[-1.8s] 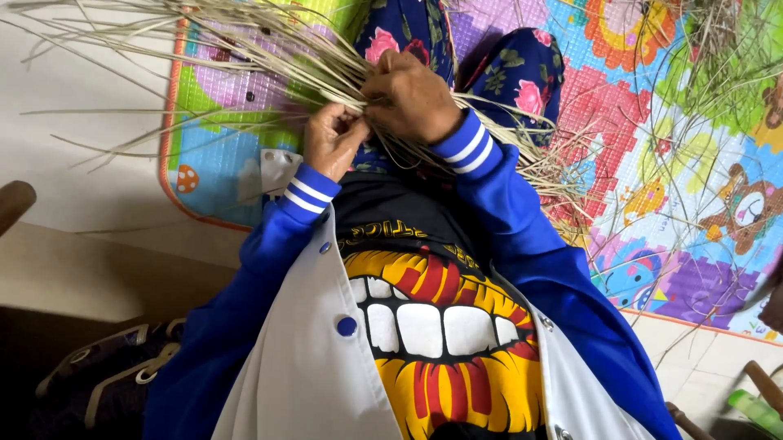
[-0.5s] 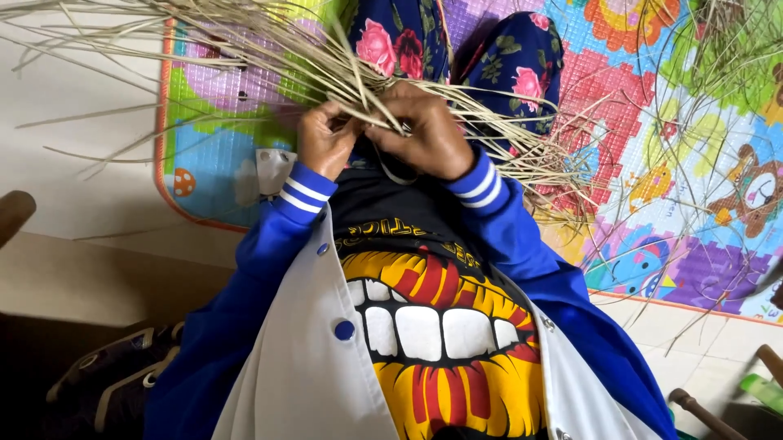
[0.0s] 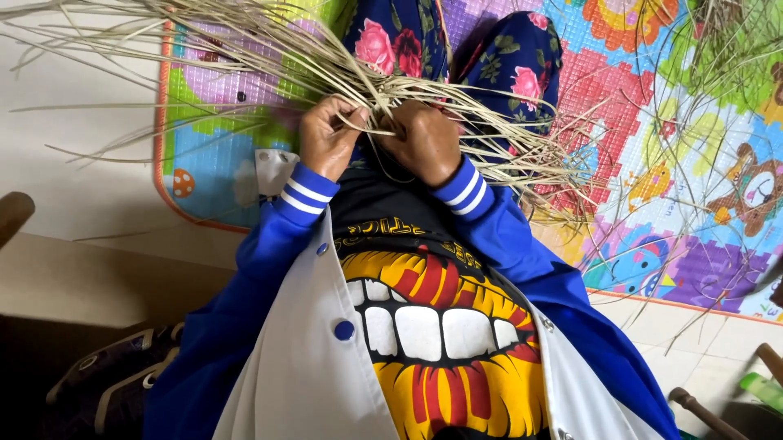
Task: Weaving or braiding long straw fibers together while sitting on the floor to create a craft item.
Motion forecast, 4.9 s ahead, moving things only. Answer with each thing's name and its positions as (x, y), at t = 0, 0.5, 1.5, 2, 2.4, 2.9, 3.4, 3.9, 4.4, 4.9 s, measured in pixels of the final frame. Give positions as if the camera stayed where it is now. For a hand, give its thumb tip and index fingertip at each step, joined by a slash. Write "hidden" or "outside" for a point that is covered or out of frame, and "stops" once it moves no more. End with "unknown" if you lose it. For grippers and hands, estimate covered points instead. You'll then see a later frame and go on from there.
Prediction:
left hand: (367, 107)/(363, 112) (366, 123)/(363, 114) (370, 115)/(366, 123) (368, 116)/(367, 117) (367, 113)/(362, 113) (365, 113)/(363, 115) (367, 115)/(362, 110) (366, 115)/(359, 120) (363, 123)/(358, 119) (367, 116)/(363, 126)
right hand: (384, 139)/(390, 127) (362, 118)/(368, 121) (372, 136)/(378, 128) (380, 136)/(393, 130) (379, 133)/(395, 121) (374, 131)/(379, 137) (350, 107)/(352, 106) (366, 102)/(366, 86) (374, 134)/(368, 120) (374, 106)/(372, 90)

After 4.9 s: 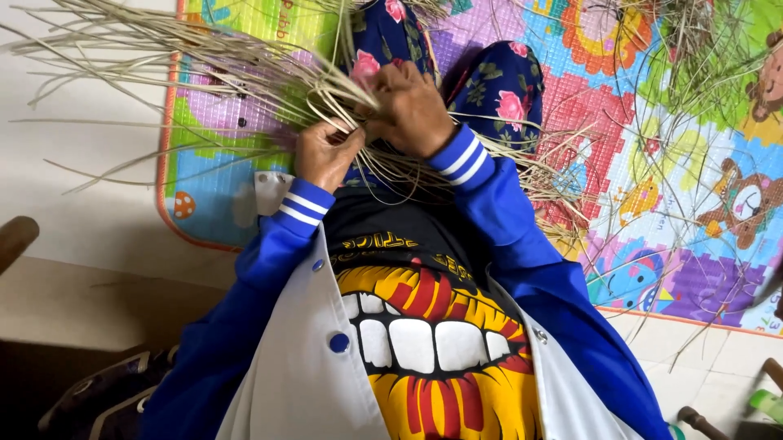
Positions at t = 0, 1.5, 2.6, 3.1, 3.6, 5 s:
bundle of long straw fibers with woven center: (367, 127) (380, 127) (374, 126) (372, 134) (371, 131) (355, 114)
right hand: (368, 124)/(366, 108) (371, 146)/(375, 158) (366, 156)/(370, 150) (377, 118)/(374, 110) (374, 147)/(381, 136) (358, 175)/(368, 131)

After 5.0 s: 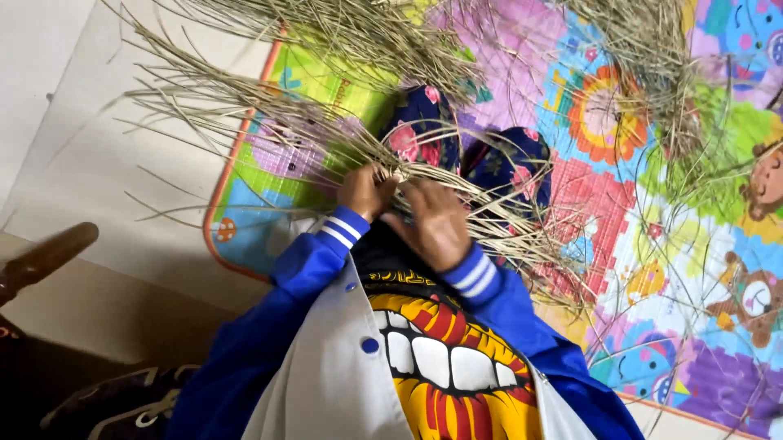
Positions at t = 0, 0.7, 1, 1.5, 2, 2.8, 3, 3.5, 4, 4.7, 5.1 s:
bundle of long straw fibers with woven center: (393, 172) (395, 193) (400, 185) (394, 184) (401, 171) (398, 184) (397, 199) (418, 181) (410, 173) stops
right hand: (390, 218)/(405, 183) (398, 208)/(401, 211) (406, 198)/(404, 199) (394, 206)/(395, 203) (449, 238)/(452, 236) (417, 235)/(448, 201) (419, 255)/(434, 225) (436, 228)/(443, 214) (431, 222)/(432, 214) (418, 204)/(421, 202) (412, 208)/(421, 203)

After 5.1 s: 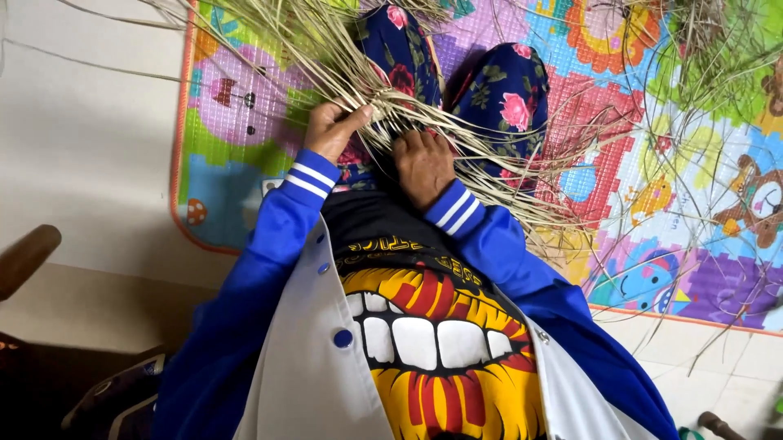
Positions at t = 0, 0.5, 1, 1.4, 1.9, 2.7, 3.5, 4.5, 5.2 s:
bundle of long straw fibers with woven center: (383, 108) (374, 98) (382, 104) (364, 112) (367, 108) (367, 120) (365, 118) (368, 118) (368, 105)
left hand: (374, 108)/(371, 113) (379, 101)/(369, 102) (362, 103)/(349, 94) (367, 128)/(343, 104) (330, 112)/(341, 112) (352, 122)/(347, 130) (355, 126)/(346, 133) (352, 126)/(351, 125) (352, 125)/(351, 125)
right hand: (391, 151)/(400, 143) (375, 108)/(376, 100) (257, 209)/(254, 199) (366, 96)/(366, 87) (381, 100)/(379, 96) (377, 107)/(372, 103) (371, 104)/(373, 99) (382, 114)/(377, 106) (359, 119)/(351, 113)

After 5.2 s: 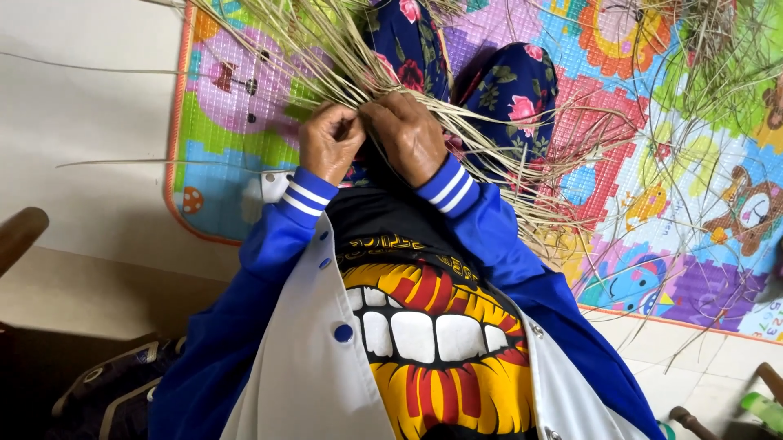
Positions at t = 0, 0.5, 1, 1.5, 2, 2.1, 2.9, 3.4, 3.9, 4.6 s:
left hand: (359, 122)/(357, 122) (360, 129)/(359, 127) (365, 122)/(359, 120) (371, 112)/(371, 109) (370, 113)/(369, 109) (372, 113)/(370, 108) (368, 119)/(366, 116) (366, 121)/(363, 115) (371, 124)/(365, 116) (376, 118)/(371, 120)
right hand: (368, 117)/(359, 109) (366, 122)/(369, 116) (367, 133)/(371, 133) (381, 132)/(380, 123) (377, 130)/(383, 128) (377, 131)/(381, 123) (378, 114)/(378, 95) (374, 119)/(381, 107) (362, 125)/(367, 106) (393, 123)/(388, 122)

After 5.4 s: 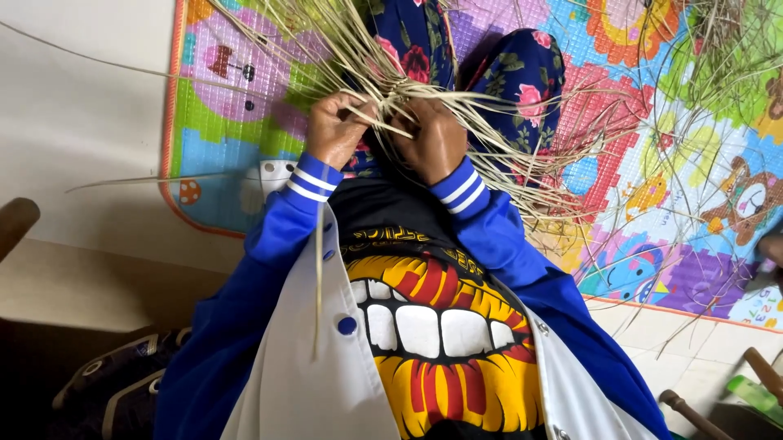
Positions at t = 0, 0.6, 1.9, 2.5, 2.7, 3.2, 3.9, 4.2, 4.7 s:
right hand: (389, 126)/(398, 115) (385, 120)/(389, 115) (381, 97)/(378, 84) (387, 130)/(395, 118) (393, 110)/(401, 95) (382, 119)/(399, 118) (380, 124)/(382, 125) (382, 105)/(392, 97) (376, 89)/(381, 83)

